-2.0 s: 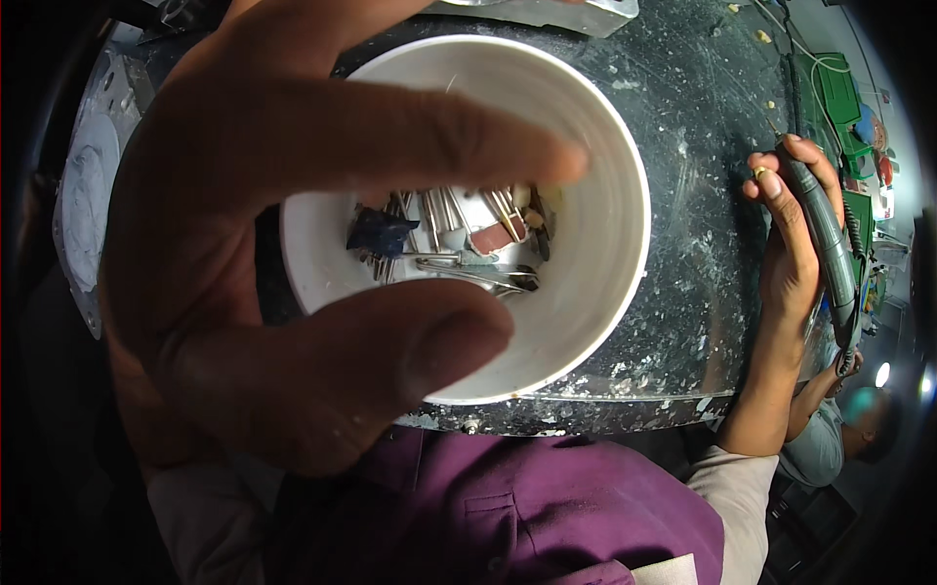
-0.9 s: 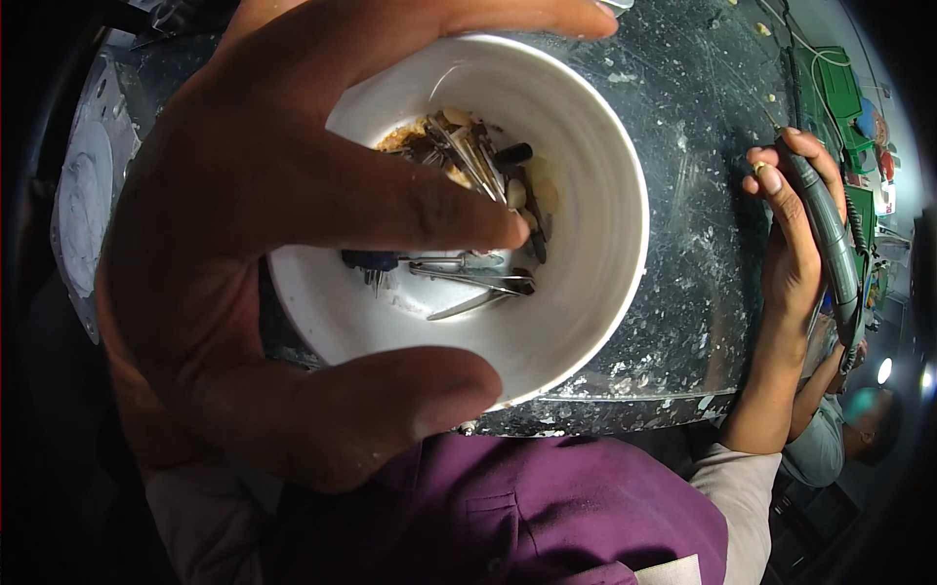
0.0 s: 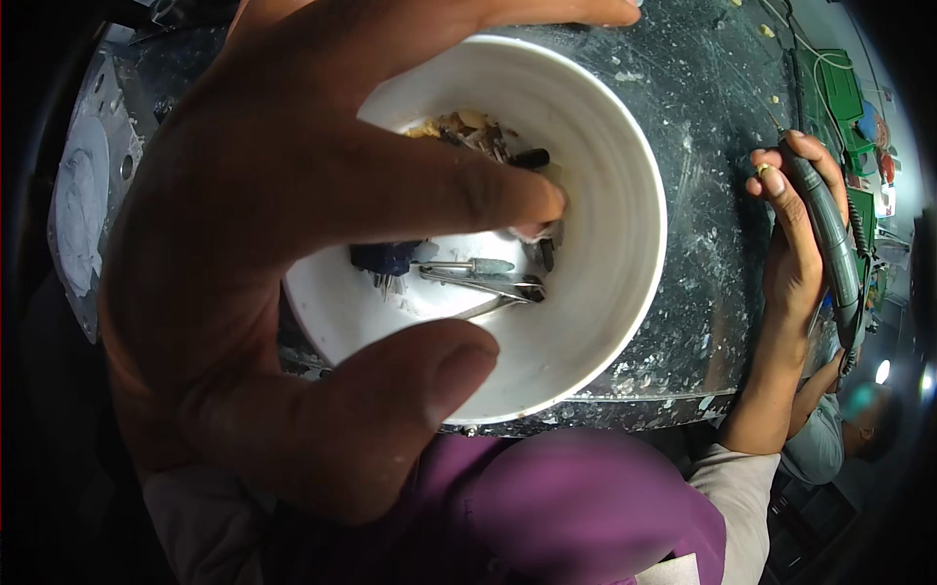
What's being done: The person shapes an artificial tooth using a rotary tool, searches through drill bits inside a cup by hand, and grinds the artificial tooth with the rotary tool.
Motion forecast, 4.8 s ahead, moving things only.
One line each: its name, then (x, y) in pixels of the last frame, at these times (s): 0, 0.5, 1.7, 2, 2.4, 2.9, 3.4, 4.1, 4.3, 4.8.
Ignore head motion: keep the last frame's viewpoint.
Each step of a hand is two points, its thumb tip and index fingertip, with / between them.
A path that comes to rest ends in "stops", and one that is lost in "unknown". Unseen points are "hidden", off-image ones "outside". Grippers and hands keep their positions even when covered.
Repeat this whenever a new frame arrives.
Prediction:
bunch of metal drill bits: (468, 227) (469, 202) (493, 212) (492, 212) (456, 211) (457, 252) (449, 259) (451, 213) (469, 196) (486, 159)
left hand: (520, 267)/(570, 184) (452, 284)/(485, 145) (435, 335)/(509, 101) (407, 286)/(417, 113) (382, 146)/(428, 107) (380, 301)/(369, 187) (215, 296)/(325, 124) (365, 216)/(387, 93) (377, 212)/(394, 87) (321, 212)/(398, 75)

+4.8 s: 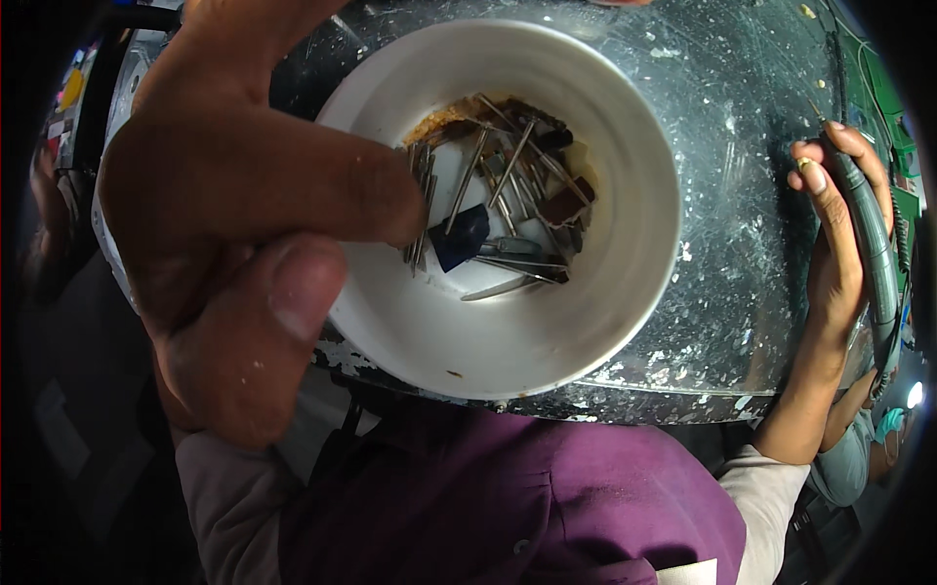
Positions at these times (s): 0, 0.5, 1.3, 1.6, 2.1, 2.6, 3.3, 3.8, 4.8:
dark grey rotary tool: (874, 238) (870, 235) (873, 243) (876, 243) (873, 244) (865, 237) (891, 294) (894, 312) (883, 408)
ivory artificial tooth: (804, 162) (798, 162) (797, 159) (800, 158) (795, 162) (790, 155) (867, 241) hidden (858, 271)
white plastic cup: (493, 209) (493, 209) (493, 209) (493, 209) (493, 209) (522, 237) (513, 237) stops
bunch of metal drill bits: (492, 200) (476, 214) (485, 222) (481, 225) (474, 229) (530, 232) (499, 211) stops
left hand: (348, 269)/(407, 122) (296, 318)/(361, 127) (513, 210)/(479, 174) (478, 202)/(414, 142) (461, 99)/(408, 94) (454, 343)/(501, 28) (833, 277)/(868, 230) (820, 306)/(856, 293) (857, 274)/(861, 224)
right hand: (820, 162)/(823, 113) (815, 158)/(818, 110) (819, 160)/(820, 115) (820, 161)/(820, 116) (816, 161)/(818, 115) (817, 163)/(815, 112) (880, 263)/(893, 184) (852, 302)/(902, 205) (856, 407)/(895, 338)

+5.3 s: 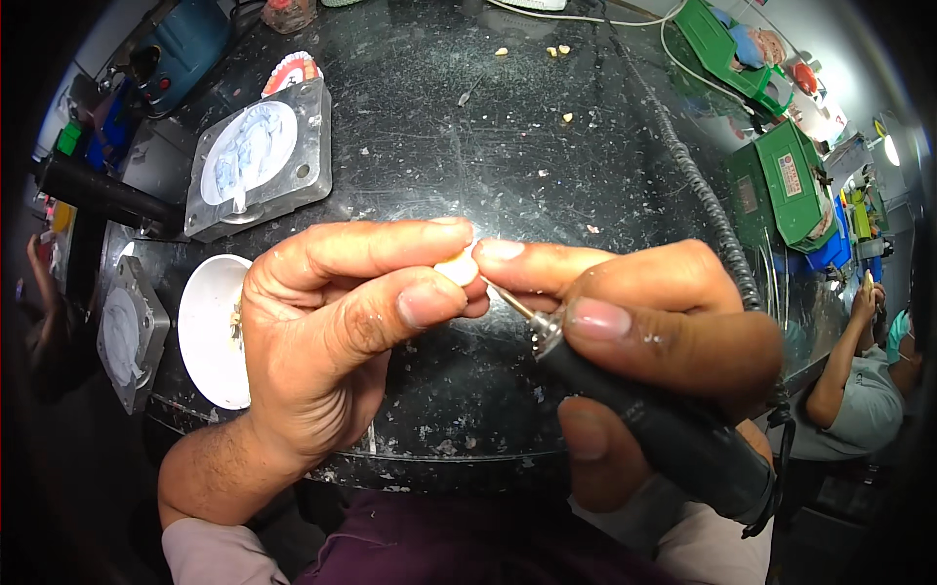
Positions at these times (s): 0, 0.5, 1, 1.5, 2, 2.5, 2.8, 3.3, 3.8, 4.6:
ivory artificial tooth: (458, 268) (462, 271) (464, 273) (466, 276) stops
right hand: (519, 354)/(581, 336) (534, 358)/(589, 323) (527, 357)/(588, 317) (535, 362)/(590, 320) (534, 358)/(592, 317) (523, 349)/(581, 324) (525, 342)/(586, 325) (529, 354)/(584, 332) (524, 367)/(584, 334) (583, 426)/(608, 306)

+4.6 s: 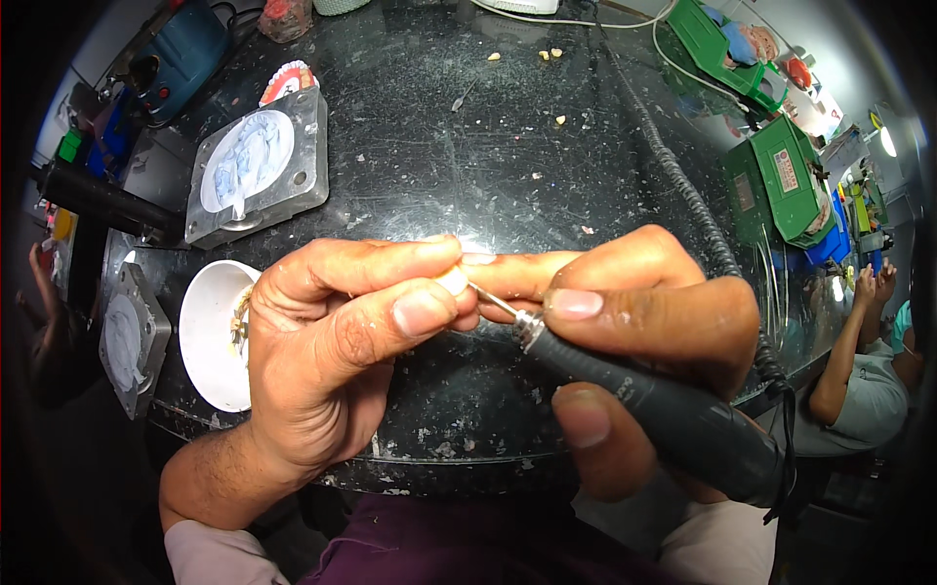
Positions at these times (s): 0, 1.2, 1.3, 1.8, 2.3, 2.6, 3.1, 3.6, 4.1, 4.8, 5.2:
dark grey rotary tool: (654, 404) (643, 411) (641, 413) (631, 417) (630, 422) (630, 417) (634, 419) (633, 414) (635, 415) (640, 410) (676, 386)
ivory artificial tooth: (454, 279) (450, 276) (451, 276) (451, 284) (454, 289) (455, 286) (457, 285) (452, 286) (455, 282) (454, 281) (449, 256)
left hand: (412, 299)/(435, 245) (407, 296)/(428, 235) (403, 296)/(424, 236) (425, 322)/(420, 253) (436, 329)/(406, 263) (432, 325)/(412, 264) (427, 323)/(419, 265) (439, 325)/(414, 263) (441, 322)/(409, 197) (439, 320)/(406, 238) (421, 292)/(420, 221)
right hand: (567, 418)/(590, 300) (503, 398)/(576, 322) (502, 400)/(574, 321) (529, 427)/(570, 309) (520, 426)/(564, 318) (524, 419)/(565, 309) (524, 418)/(565, 311) (530, 418)/(564, 311) (516, 419)/(553, 304) (517, 422)/(557, 306) (567, 413)/(624, 271)

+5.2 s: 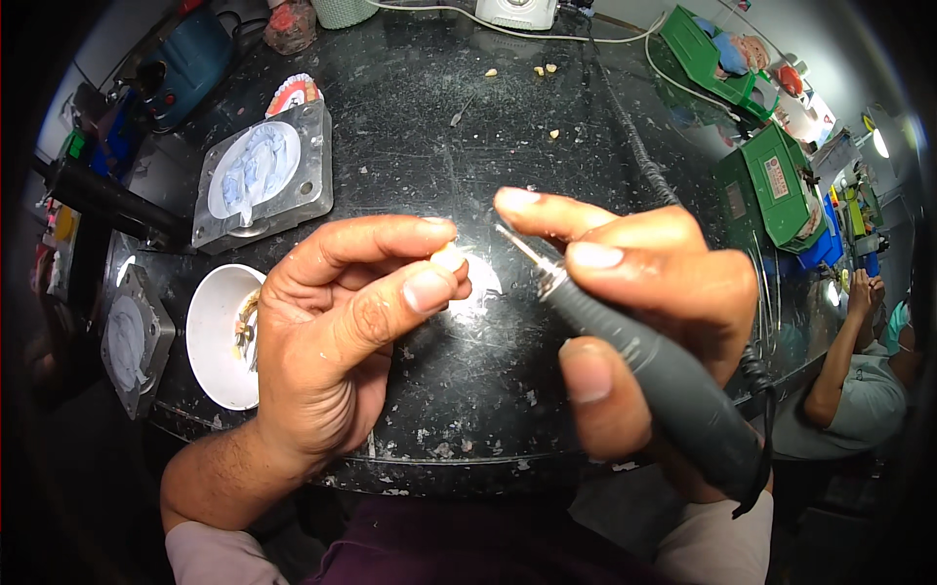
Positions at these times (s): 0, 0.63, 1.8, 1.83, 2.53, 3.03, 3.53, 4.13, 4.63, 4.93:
dark grey rotary tool: (654, 370) (634, 380) (632, 440) (636, 442) (629, 430) (628, 428) (628, 429) (624, 430) (618, 430) (613, 431)
ivory artificial tooth: (448, 259) (451, 252) (452, 292) (458, 292) (448, 285) (450, 282) (447, 281) (449, 283) (445, 286) (442, 288)
left hand: (422, 291)/(422, 226) (404, 269)/(432, 211) (412, 305)/(449, 222) (415, 304)/(451, 223) (411, 298)/(442, 229) (411, 298)/(442, 223) (404, 299)/(434, 226) (404, 302)/(436, 239) (399, 303)/(431, 242) (400, 306)/(427, 245)
right hand: (555, 397)/(604, 268) (532, 386)/(569, 278) (534, 443)/(565, 341) (531, 442)/(563, 345) (526, 432)/(555, 336) (529, 430)/(555, 327) (523, 423)/(549, 323) (520, 418)/(551, 331) (516, 413)/(542, 335) (508, 409)/(541, 331)

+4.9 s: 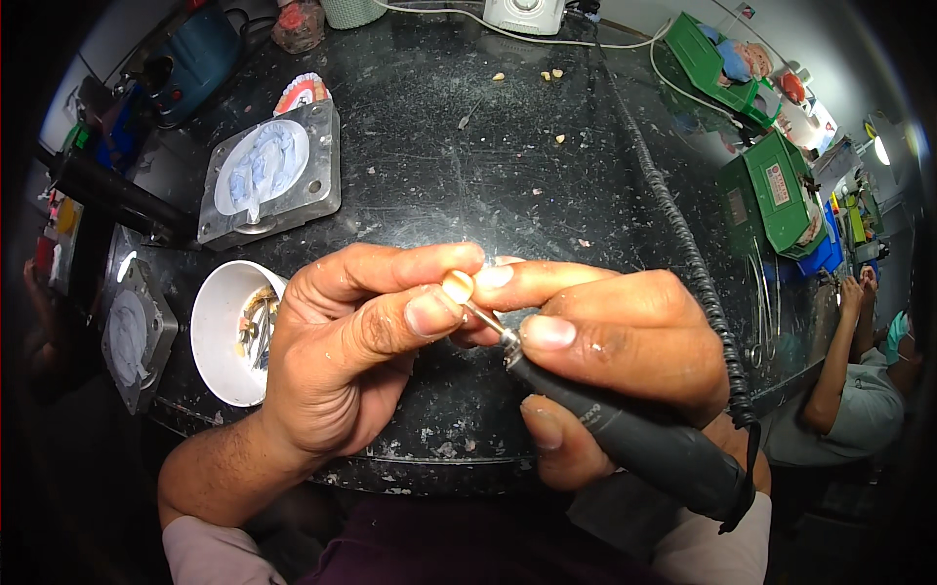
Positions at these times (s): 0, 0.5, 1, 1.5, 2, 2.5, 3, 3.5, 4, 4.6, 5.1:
dark grey rotary tool: (624, 427) (648, 423) (635, 412) (652, 415) (642, 418) (700, 353) (626, 382) (639, 377) (641, 371) (646, 372) (651, 364)
ivory artificial tooth: (457, 287) (469, 280) (471, 278) (473, 277) (473, 265) (474, 254) (474, 243) (466, 255) (467, 254) (468, 252) (460, 244)
left hand: (415, 303)/(443, 244) (414, 288)/(454, 237) (414, 288)/(461, 234) (444, 316)/(463, 232) (492, 316)/(517, 266) (478, 283)/(478, 262) (449, 273)/(461, 204) (446, 299)/(455, 226) (442, 288)/(454, 220) (443, 284)/(458, 224) (442, 275)/(456, 209)
right hand: (520, 406)/(556, 330) (546, 419)/(574, 328) (532, 403)/(560, 328) (563, 422)/(575, 324) (605, 442)/(625, 302) (720, 376)/(700, 271) (560, 424)/(592, 285) (531, 349)/(563, 275) (523, 322)/(561, 284) (528, 348)/(554, 267) (542, 335)/(564, 262)

